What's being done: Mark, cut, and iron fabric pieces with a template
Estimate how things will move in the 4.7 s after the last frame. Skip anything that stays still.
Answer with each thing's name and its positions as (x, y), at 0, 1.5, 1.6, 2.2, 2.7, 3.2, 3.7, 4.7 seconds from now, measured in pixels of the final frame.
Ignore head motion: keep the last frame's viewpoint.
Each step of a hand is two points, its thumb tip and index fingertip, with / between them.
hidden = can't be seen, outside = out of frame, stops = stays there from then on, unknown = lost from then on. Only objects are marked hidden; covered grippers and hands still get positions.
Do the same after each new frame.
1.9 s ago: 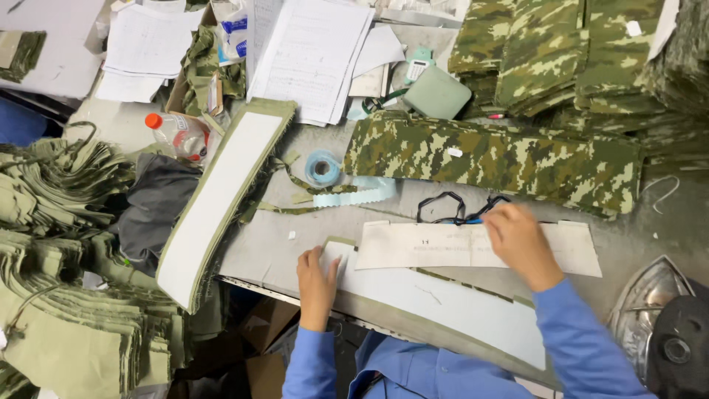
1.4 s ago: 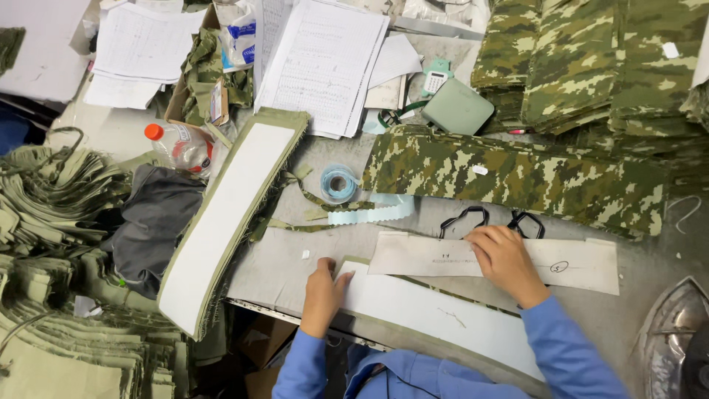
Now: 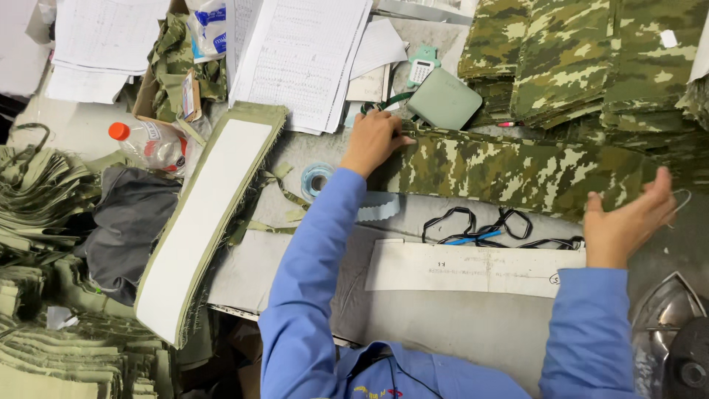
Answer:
camouflage fabric piece with white backing: (515, 174) (500, 176) stops
light blue sticker backing strip: (379, 208) (377, 207) (388, 208) (400, 225) (398, 222) (399, 217) (398, 217) (409, 222)
slim gray-blue pen: hidden (456, 254) (457, 254) (421, 299) (496, 150) (509, 183) (509, 186) (458, 285)
left hand: (413, 145)/(393, 134) (386, 218)/(401, 222) (396, 229)/(405, 238) (412, 233)/(416, 240) (393, 217)/(395, 230) (401, 216)/(398, 232) (399, 216)/(397, 233) (417, 228)/(415, 244)
right hand: (599, 194)/(659, 177) (415, 254)/(416, 248) (417, 254)/(421, 243) (423, 247)/(417, 248) (485, 157)/(495, 161) (470, 170)/(480, 173) (474, 172)/(480, 178) (423, 248)/(419, 246)

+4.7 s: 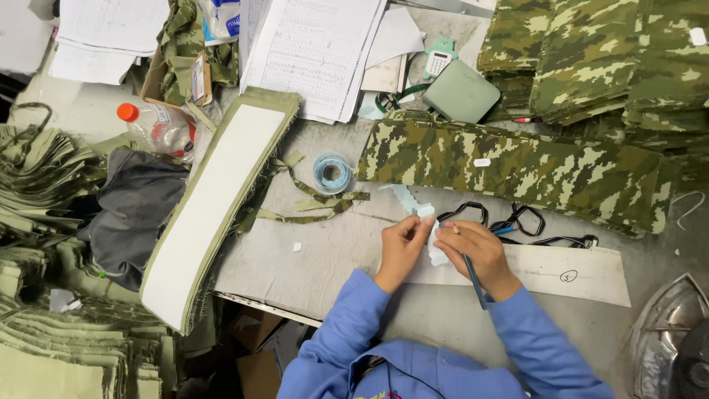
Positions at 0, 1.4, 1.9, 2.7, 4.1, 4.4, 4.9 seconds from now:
camouflage fabric piece with white backing: (211, 205) (211, 205) (211, 205) (211, 205) (218, 188) (117, 188) outside
light blue sticker backing strip: (423, 213) (431, 211) (431, 212) (425, 209) (243, 210) stops
slim gray-blue pen: (473, 277) (485, 283) (469, 283) (480, 281) (441, 202) stops
small white sticker: hidden (424, 230) (416, 224) (417, 224) (145, 230) (117, 266) outside
small white sticker: hidden hidden (409, 237) (414, 237) (145, 237) (127, 284) outside
small white sticker: hidden hidden hidden hidden (150, 242) (138, 290) outside
left hand: (430, 220)/(427, 236) (439, 225)/(431, 233) (437, 222)/(432, 231) (431, 219)/(424, 224) (193, 232)/(161, 240) (111, 233)/(108, 240) outside
right hand: (438, 240)/(434, 236) (447, 255)/(455, 248) (446, 251)/(449, 248) (446, 257)/(452, 248) (427, 266)/(427, 253) (432, 268)/(430, 265) outside

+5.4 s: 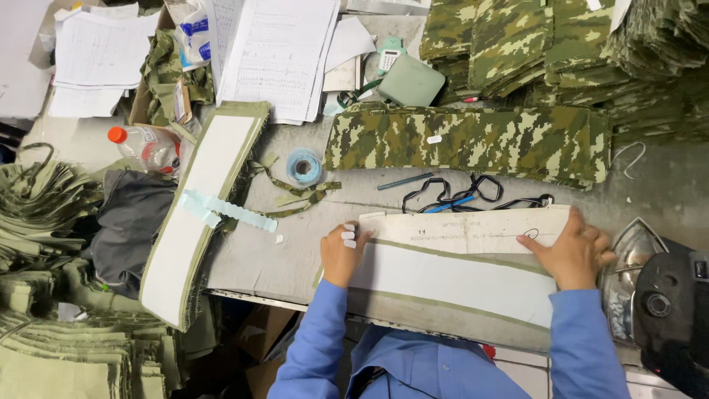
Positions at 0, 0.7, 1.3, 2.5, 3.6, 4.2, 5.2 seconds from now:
white card collar template: (465, 231) (442, 271) (444, 274) (421, 268) stops
black thread snips on a lanyard: hidden (523, 214) (523, 214) (404, 221) (408, 224) (521, 236) (530, 207)
small white sticker: (349, 227) (303, 248) (306, 251) (313, 251) (319, 255) (481, 258) (490, 273)
small white sticker: (348, 235) (298, 257) (302, 259) (311, 260) (319, 267) (477, 268) (484, 280)
small white sticker: (350, 244) (301, 264) (304, 266) (315, 268) (323, 275) (474, 275) (478, 285)
left hand: (369, 231)/(357, 228) (334, 243)/(328, 247) (336, 246)/(330, 248) (328, 248)/(328, 246) (325, 253)/(326, 250) (483, 256)/(479, 248) (497, 267)/(500, 260)
right hand: (522, 233)/(577, 208) (550, 290)/(553, 283) (553, 292)/(551, 283) (406, 225)/(404, 218) (410, 236)/(413, 216) (512, 258)/(517, 233) (679, 256)/outside

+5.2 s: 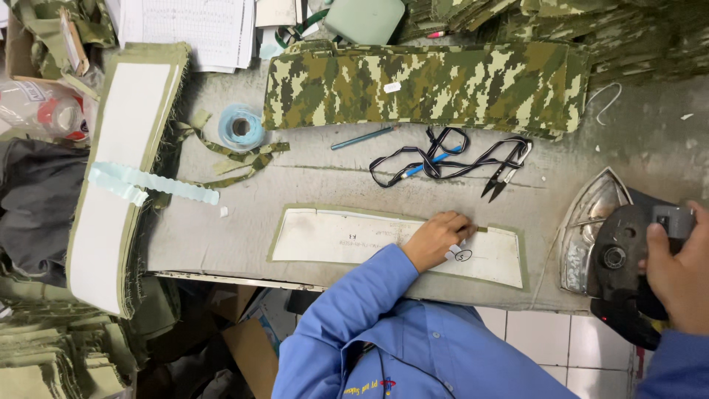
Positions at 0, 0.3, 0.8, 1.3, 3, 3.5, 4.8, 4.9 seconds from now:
white card collar template: (395, 241) (395, 241) (395, 241) (395, 241) (405, 253) (414, 184) stops
camouflage fabric piece with white backing: (395, 241) (395, 241) (395, 241) (395, 241) (395, 241) (401, 249) (450, 94) (451, 88)
steam iron with black handle: (626, 253) (548, 281) (461, 241) (431, 228) hidden (616, 233) stops
small white sticker: (462, 243) (456, 243) (344, 232) (320, 217) (271, 259) (263, 238) (322, 67) (322, 51)
small white sticker: (455, 249) (449, 250) (333, 238) (305, 224) (267, 275) (264, 253) (309, 76) (315, 63)
small white sticker: (450, 255) (443, 255) (328, 244) (301, 232) (269, 286) (269, 261) (307, 88) (314, 74)
left hand: (469, 236)/(473, 228) (461, 238)/(466, 229) (354, 224)/(363, 218) (328, 217)/(327, 210) (291, 244)/(292, 246) (286, 229)/(252, 218) (340, 75)/(333, 67) (342, 59)/(327, 39)
right hand: (653, 226)/(686, 207) (546, 265)/(556, 233) (435, 246)/(431, 211) (387, 237)/(383, 200) unknown

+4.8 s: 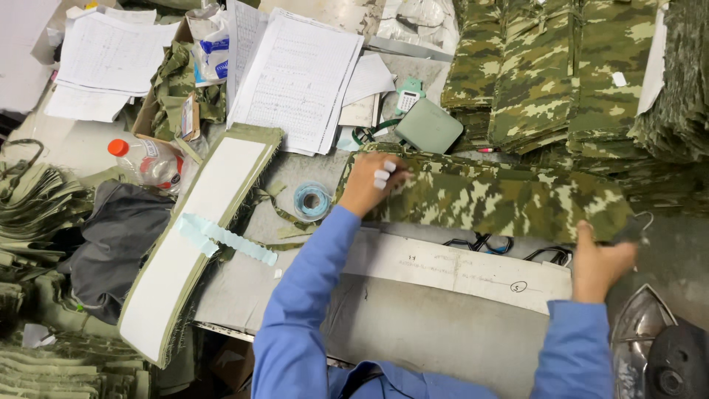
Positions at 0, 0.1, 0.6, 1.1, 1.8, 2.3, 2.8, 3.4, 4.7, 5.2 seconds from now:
white card collar template: (456, 270) (456, 270) (456, 270) (456, 270) (456, 270) (456, 270) (456, 270) (461, 280) (455, 285) (448, 322)
camouflage fabric piece with white backing: (493, 199) (494, 195) (477, 195) stops
camouflage fabric piece with white backing: (191, 242) (191, 242) (191, 242) (191, 242) (191, 242) (191, 242) (191, 242) (202, 225) (114, 239) outside
slim gray-blue pen: hidden hidden (470, 223) (527, 183) (509, 207) (510, 212) (475, 241) (477, 232) stops
small white sticker: (390, 166) (390, 153) (428, 224) (462, 197) stops
small white sticker: (382, 174) (385, 163) (418, 234) (409, 244) (408, 239) (408, 240) (259, 247) (130, 280) (20, 302) (335, 392)
small white sticker: (379, 183) (383, 171) (416, 243) (407, 252) (406, 247) (406, 248) (265, 256) (133, 287) (33, 308) outside
left hand: (409, 178)/(402, 170) (408, 163)/(399, 147) (432, 213)/(432, 187) (435, 236)/(431, 202) (436, 231)/(430, 198) (435, 232)/(430, 200) (296, 224)/(284, 217) (165, 263)/(152, 273) (88, 257)/(80, 258) outside
right hand: (582, 227)/(622, 231) (569, 215)/(620, 209) (441, 221)/(446, 219) (515, 175)/(496, 187) (471, 194)/(480, 199) (476, 195)/(483, 201) (470, 249)/(472, 240) (433, 301)/(441, 269) (436, 295)/(445, 269) outside

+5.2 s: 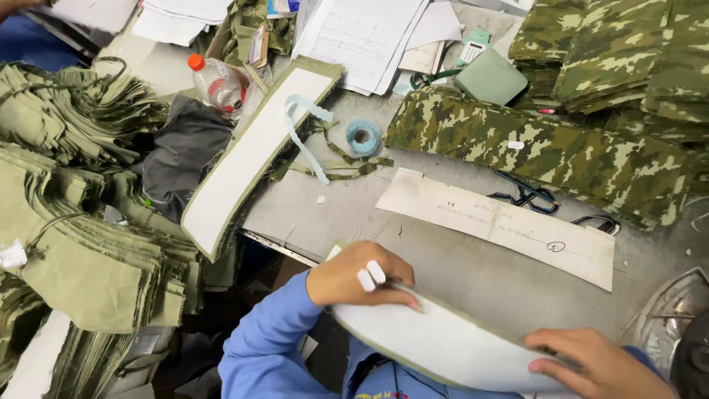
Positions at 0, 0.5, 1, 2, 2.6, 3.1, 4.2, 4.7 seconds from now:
white card collar template: (494, 224) (504, 225) (479, 274) (461, 274) stops
camouflage fabric piece with white backing: (443, 344) (464, 276) stops
black thread snips on a lanyard: hidden hidden (592, 243) (581, 242) (451, 217) (402, 208) (563, 262) (564, 261)
small white sticker: (376, 272) (386, 194) (339, 235) (332, 246) (342, 245) (341, 249) (499, 277) (521, 278)
small white sticker: (366, 280) (385, 202) (340, 242) (334, 253) (346, 253) (345, 257) (495, 284) (515, 284)
left hand: (416, 310)/(409, 300) (405, 193)/(393, 192) (373, 229)/(366, 230) (362, 237)/(360, 236) (360, 236)/(362, 235) (359, 235)/(358, 234) (510, 269)/(513, 258) (536, 272)/(535, 274)
right hand: (529, 360)/(517, 343) (583, 263)/(622, 252) (582, 325)/(585, 314) (601, 264)/(580, 235) (461, 221)/(456, 214) (394, 219)/(406, 202) (553, 278)/(566, 255) (553, 277)/(561, 256)

